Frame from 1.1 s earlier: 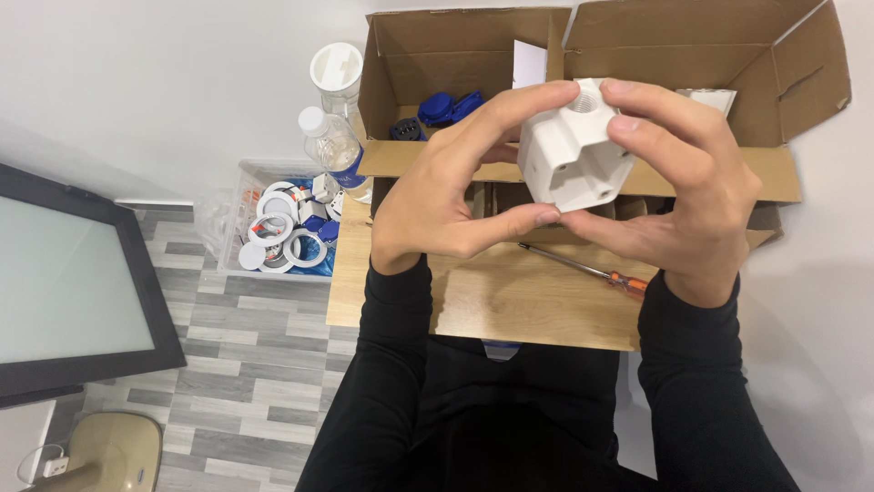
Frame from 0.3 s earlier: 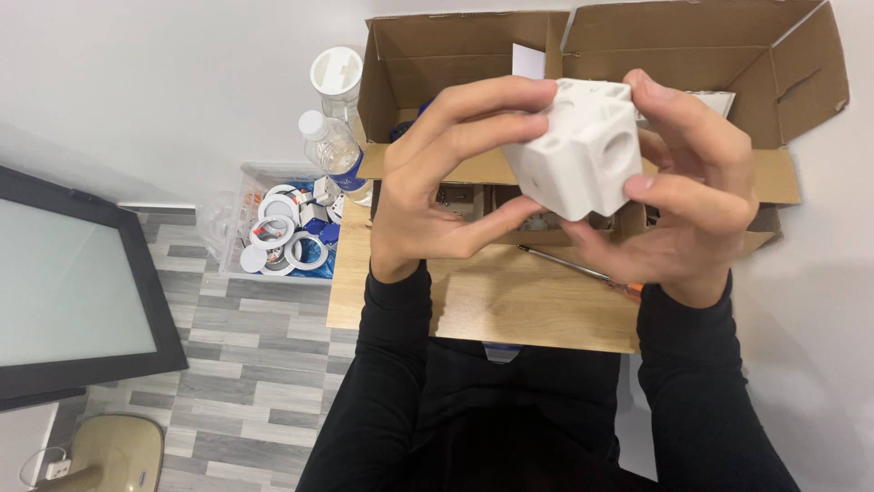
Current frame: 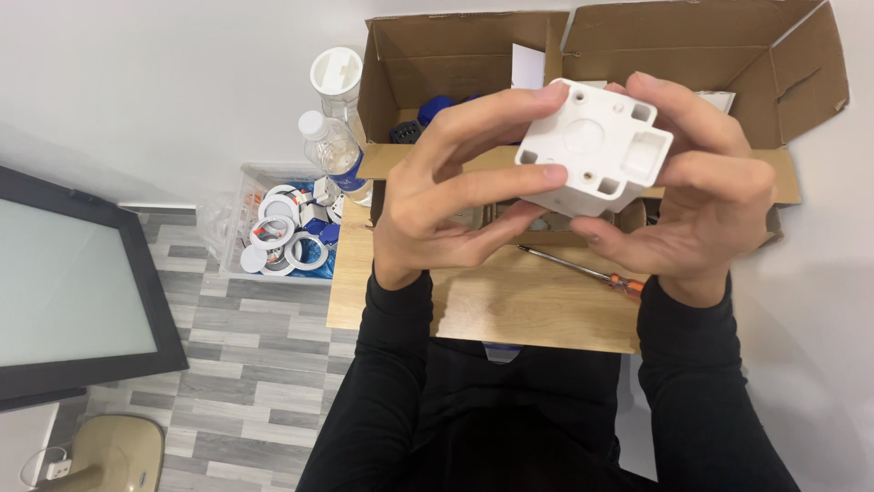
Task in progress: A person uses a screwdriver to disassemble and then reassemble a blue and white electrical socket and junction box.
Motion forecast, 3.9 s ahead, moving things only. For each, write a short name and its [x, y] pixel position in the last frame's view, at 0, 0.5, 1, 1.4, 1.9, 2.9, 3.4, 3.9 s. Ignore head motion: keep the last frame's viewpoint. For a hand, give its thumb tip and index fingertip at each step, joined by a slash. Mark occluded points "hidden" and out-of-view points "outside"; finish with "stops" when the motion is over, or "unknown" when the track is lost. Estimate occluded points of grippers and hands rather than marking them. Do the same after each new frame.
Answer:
white plastic junction box: [591, 148] [589, 178] [580, 178] [577, 174] [573, 172] stops
left hand: [551, 186]/[557, 168] [558, 210]/[552, 115] [538, 202]/[547, 136] [541, 194]/[549, 149] [545, 204]/[564, 166] [545, 207]/[567, 166] [553, 201]/[567, 166] [549, 199]/[566, 162]
right hand: [578, 227]/[661, 172] [557, 231]/[676, 178] [539, 234]/[653, 181] [530, 227]/[642, 183] [555, 195]/[617, 185] [553, 193]/[610, 185] stops

